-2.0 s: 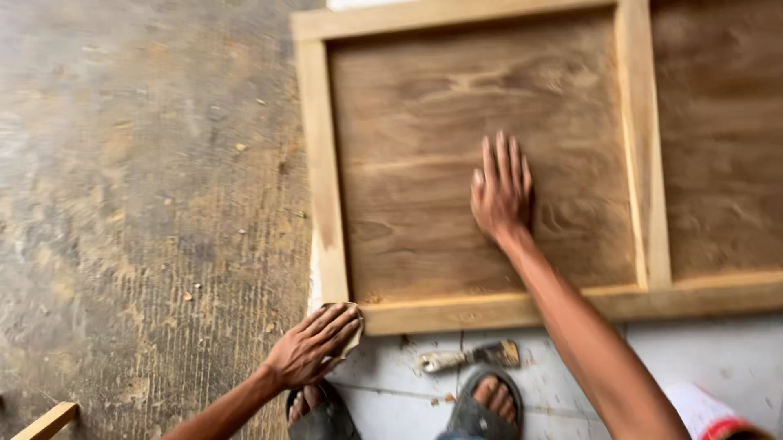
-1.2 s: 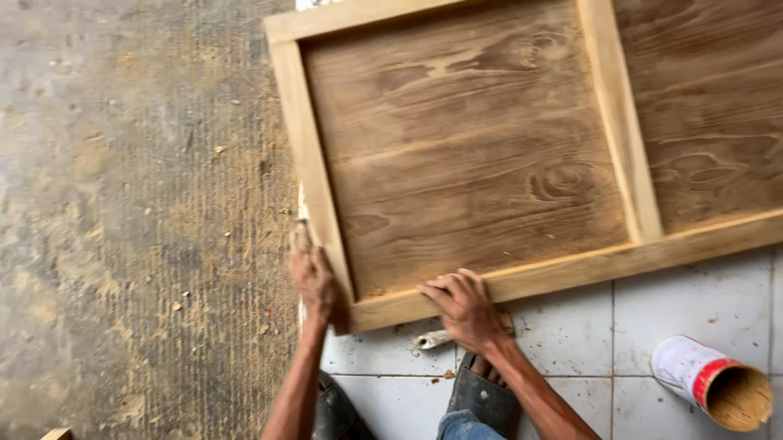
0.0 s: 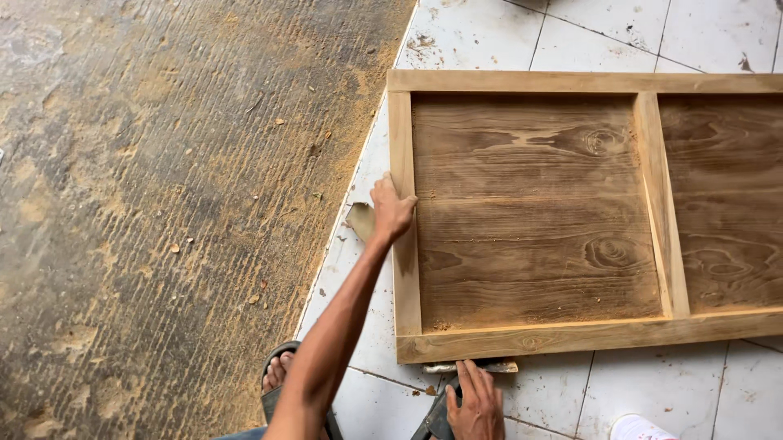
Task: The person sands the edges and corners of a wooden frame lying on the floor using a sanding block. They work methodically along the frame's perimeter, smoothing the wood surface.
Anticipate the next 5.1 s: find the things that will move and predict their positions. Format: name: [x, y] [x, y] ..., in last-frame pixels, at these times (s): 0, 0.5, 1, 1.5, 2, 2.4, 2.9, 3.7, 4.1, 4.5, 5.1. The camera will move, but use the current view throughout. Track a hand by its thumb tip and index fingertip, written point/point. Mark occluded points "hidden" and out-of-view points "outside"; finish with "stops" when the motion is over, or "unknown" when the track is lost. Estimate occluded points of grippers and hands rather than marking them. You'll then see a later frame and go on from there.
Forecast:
putty knife with white handle: [471, 367] [457, 392] [512, 369] [429, 178] [400, 130] [398, 120] [398, 120] [394, 124] [391, 121] stops
left hand: [413, 197]/[385, 171] [420, 218]/[397, 183] [415, 224]/[396, 189] [416, 233]/[396, 202] [415, 230]/[396, 202] [413, 230]/[396, 200] [414, 233]/[396, 201] stops
right hand: [447, 389]/[460, 361] [469, 395]/[476, 385] [504, 371]/[511, 337] [423, 219]/[432, 223] [399, 166]/[404, 138] [397, 157]/[403, 133] [398, 151]/[404, 130] [393, 160]/[398, 135] [389, 153]/[397, 130] [393, 154]/[396, 134] [385, 159]/[387, 137]

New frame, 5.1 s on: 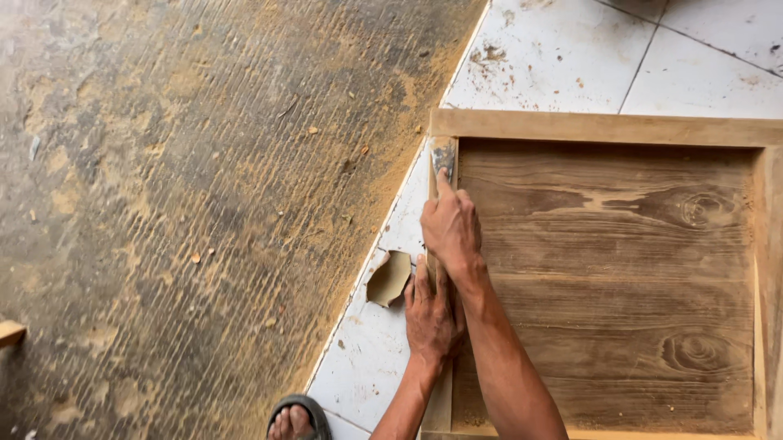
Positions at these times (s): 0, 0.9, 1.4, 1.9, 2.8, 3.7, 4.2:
putty knife with white handle: [444, 175] [482, 144] [481, 135] [478, 128] [471, 127] [474, 126] [480, 128]
right hand: [433, 207]/[438, 175] [481, 164]/[480, 151] [485, 147]/[489, 147] [485, 130]/[475, 128] [472, 130]/[475, 131] [475, 127]/[479, 129] [482, 129]/[489, 134]

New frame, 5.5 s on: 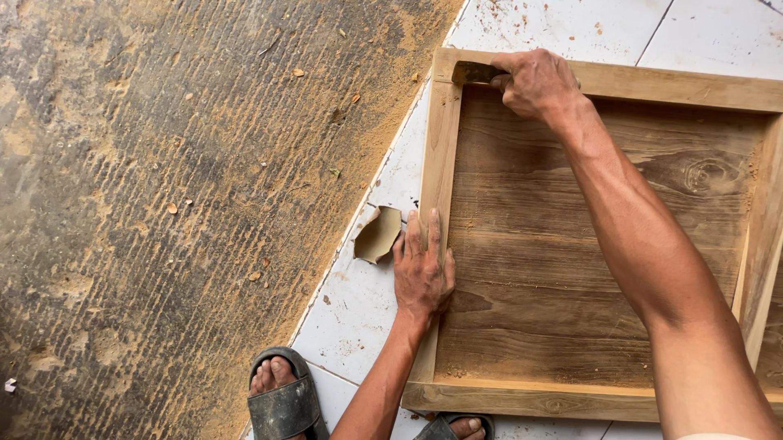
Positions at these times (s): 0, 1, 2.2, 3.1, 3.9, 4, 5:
folded piece of sandpaper: [377, 233] [377, 233] [377, 233] [377, 233] [398, 224] [408, 222] [453, 81]
putty knife with white handle: [494, 76] [503, 77] [478, 74] [583, 165] [588, 171] [585, 168] [586, 165]
left hand: [448, 251]/[433, 212] [448, 251]/[433, 211] [447, 250]/[432, 210] [478, 126]/[471, 82] [382, 220]/[377, 193] [374, 225]/[370, 192] [436, 94]/[432, 89]
right hand: [505, 81]/[495, 80] [501, 83]/[503, 63] [477, 75]/[483, 85] [575, 164]/[593, 154] [587, 172]/[597, 147] [584, 169]/[592, 147] [587, 167]/[588, 145]

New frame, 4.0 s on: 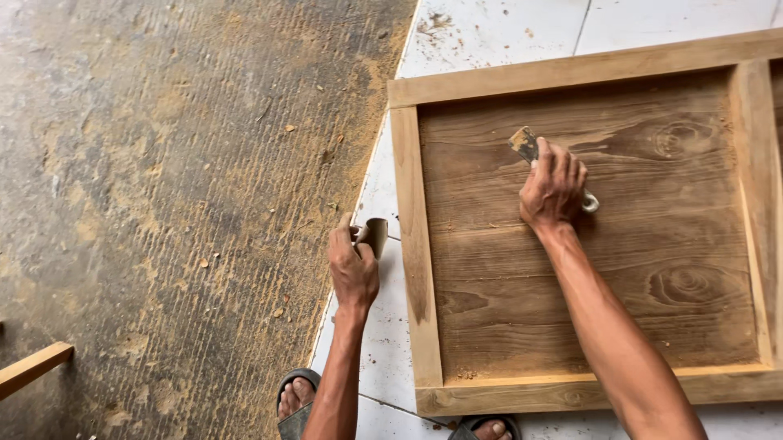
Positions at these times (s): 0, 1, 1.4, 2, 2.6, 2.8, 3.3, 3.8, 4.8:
folded piece of sandpaper: [372, 235] [395, 111] [413, 98] [395, 98] [409, 88] [424, 88] [379, 92] [396, 94] [404, 94]
left hand: [358, 246]/[349, 217] [396, 123]/[392, 119] [409, 110]/[413, 109] [391, 108]/[391, 112] [406, 107]/[409, 102] [428, 103]/[426, 106] [385, 106]/[383, 107] [396, 109]/[397, 108] [413, 112]/[405, 114]

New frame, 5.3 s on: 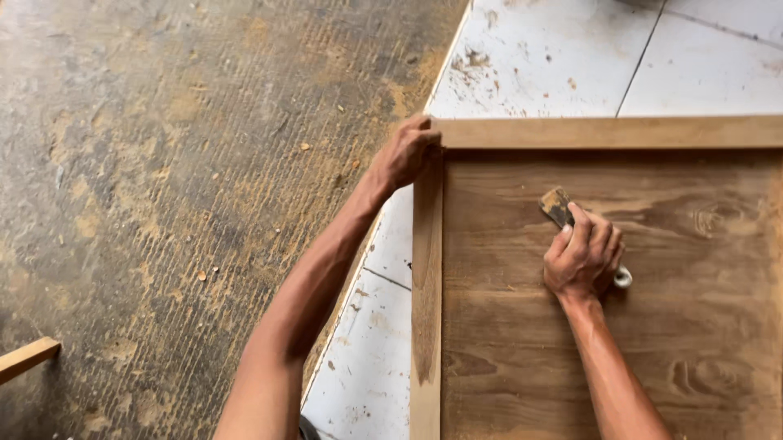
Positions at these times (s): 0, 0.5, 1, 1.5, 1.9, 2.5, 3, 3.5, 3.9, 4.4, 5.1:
folded piece of sandpaper: [433, 147] [426, 149] [453, 144] [397, 150] [439, 187] [455, 266] [452, 290] [555, 138] [428, 137] [487, 127] [442, 128]
putty knife with white handle: [570, 221] [571, 224] [571, 223] [571, 222] [569, 223] [569, 229] [582, 238] stops
left hand: [437, 153]/[432, 154] [427, 155]/[423, 156] [451, 150]/[444, 152] [397, 156]/[391, 157] [441, 182]/[445, 179] [467, 270]/[467, 276] [448, 271]/[452, 258] [469, 303]/[452, 261] [466, 303]/[454, 261] stops
right hand: [572, 226]/[572, 204] [571, 227]/[569, 205] [571, 228]/[570, 205] [571, 227]/[570, 205] [570, 227]/[569, 205] [566, 232]/[575, 206] [448, 296]/[448, 285] [554, 149]/[559, 142] [410, 171]/[402, 142] [467, 147]/[473, 121] [395, 163]/[419, 125]

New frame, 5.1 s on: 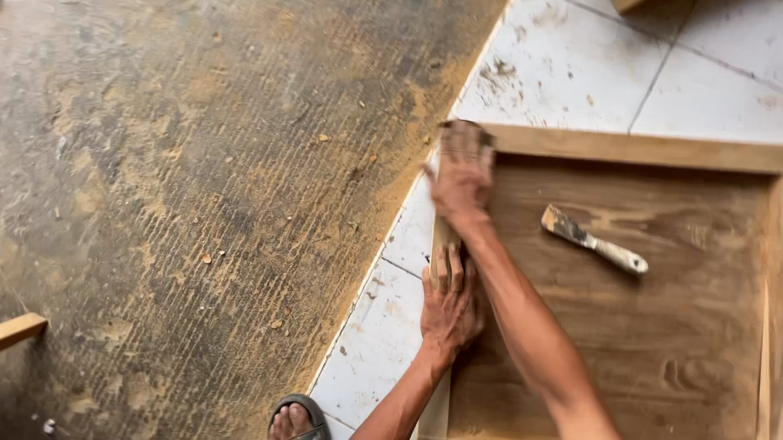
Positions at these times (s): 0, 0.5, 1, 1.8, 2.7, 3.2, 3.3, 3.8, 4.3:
folded piece of sandpaper: [466, 132] [484, 119] [447, 134] [472, 134] [464, 129] [479, 128] [433, 144] [441, 157] [423, 160]
right hand: [419, 162]/[444, 127] [448, 145]/[466, 110] [431, 164]/[436, 125] [470, 139]/[464, 131] [471, 133]/[465, 123] [486, 138]/[481, 138] [445, 156]/[435, 142] [443, 172]/[442, 157] [425, 163]/[403, 164]

